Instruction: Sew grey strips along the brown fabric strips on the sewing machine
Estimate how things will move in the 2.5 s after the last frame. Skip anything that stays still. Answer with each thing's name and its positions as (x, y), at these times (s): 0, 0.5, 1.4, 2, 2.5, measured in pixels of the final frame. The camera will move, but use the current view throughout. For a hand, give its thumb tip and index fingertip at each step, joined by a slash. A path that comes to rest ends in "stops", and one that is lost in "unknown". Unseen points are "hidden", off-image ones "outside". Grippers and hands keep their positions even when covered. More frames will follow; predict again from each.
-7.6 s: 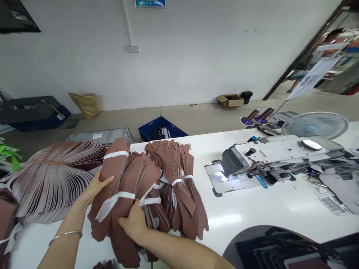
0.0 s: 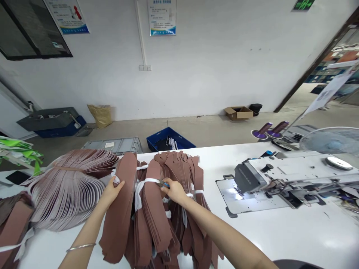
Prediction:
blue thread snips: (164, 185) (163, 185) (161, 182) (212, 205) (198, 201)
left hand: (122, 181)/(118, 177) (149, 178)/(157, 171) (147, 175)/(151, 169) (190, 201)/(194, 194) (184, 194)/(185, 186)
right hand: (163, 189)/(164, 183) (164, 190)/(165, 184) (162, 186)/(163, 183) (213, 210)/(213, 206) (201, 208)/(201, 203)

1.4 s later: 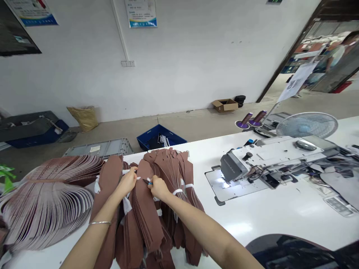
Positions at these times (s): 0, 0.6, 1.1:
blue thread snips: (149, 182) (200, 197) (186, 195)
left hand: (133, 177)/(138, 170) (178, 197)/(182, 189) (172, 190)/(174, 183)
right hand: (150, 186)/(151, 182) (200, 202)/(201, 198) (189, 202)/(190, 197)

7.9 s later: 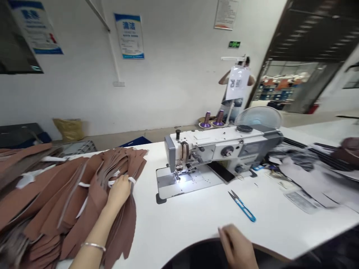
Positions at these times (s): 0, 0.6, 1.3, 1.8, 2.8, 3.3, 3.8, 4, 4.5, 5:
blue thread snips: (243, 206) (224, 215) (154, 188) (137, 178) (190, 200) (261, 210) stops
brown fabric strip: hidden hidden hidden hidden hidden hidden hidden (150, 188) (169, 195) (172, 208)
left hand: (129, 183)/(129, 179) (127, 182)/(131, 177) (126, 179)/(134, 171) (125, 177)/(131, 170) (127, 185)/(129, 187) (127, 197)/(127, 192) unknown
right hand: (220, 233)/(219, 240) (228, 219)/(221, 216) (154, 192)/(152, 191) (137, 185)/(137, 181) (195, 204)/(190, 196) (234, 214)/(225, 206) (160, 200)/(149, 195) (155, 192)/(148, 191) (176, 201)/(167, 198) (172, 207)/(166, 201)

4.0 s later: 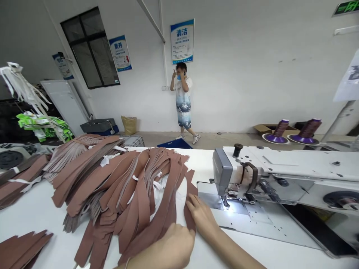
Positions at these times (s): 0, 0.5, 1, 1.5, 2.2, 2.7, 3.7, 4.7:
brown fabric strip: (190, 202) (212, 219) (215, 241) (220, 242) (222, 232) (227, 238) (233, 243) (235, 243)
grey fabric strip: hidden hidden hidden (200, 249) (197, 238) (204, 239) (222, 257) (225, 257)
left hand: (185, 249)/(191, 238) (124, 163)/(121, 161) unknown
right hand: (194, 208)/(186, 202) (221, 233)/(209, 223) (216, 238)/(207, 226) (221, 246)/(213, 234) (225, 241)/(220, 232) (227, 239)/(221, 227) (234, 234)/(227, 227) (233, 229)/(227, 224)

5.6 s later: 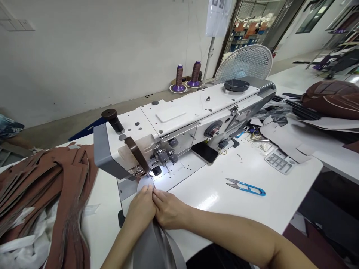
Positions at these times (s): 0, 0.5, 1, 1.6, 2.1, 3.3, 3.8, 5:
brown fabric strip: (156, 218) (156, 218) (157, 224) (157, 227) (155, 228) (153, 236) (148, 236) (150, 198)
grey fabric strip: (151, 238) (151, 237) (150, 237) (149, 238) (147, 235) (141, 208) (142, 193) (143, 185)

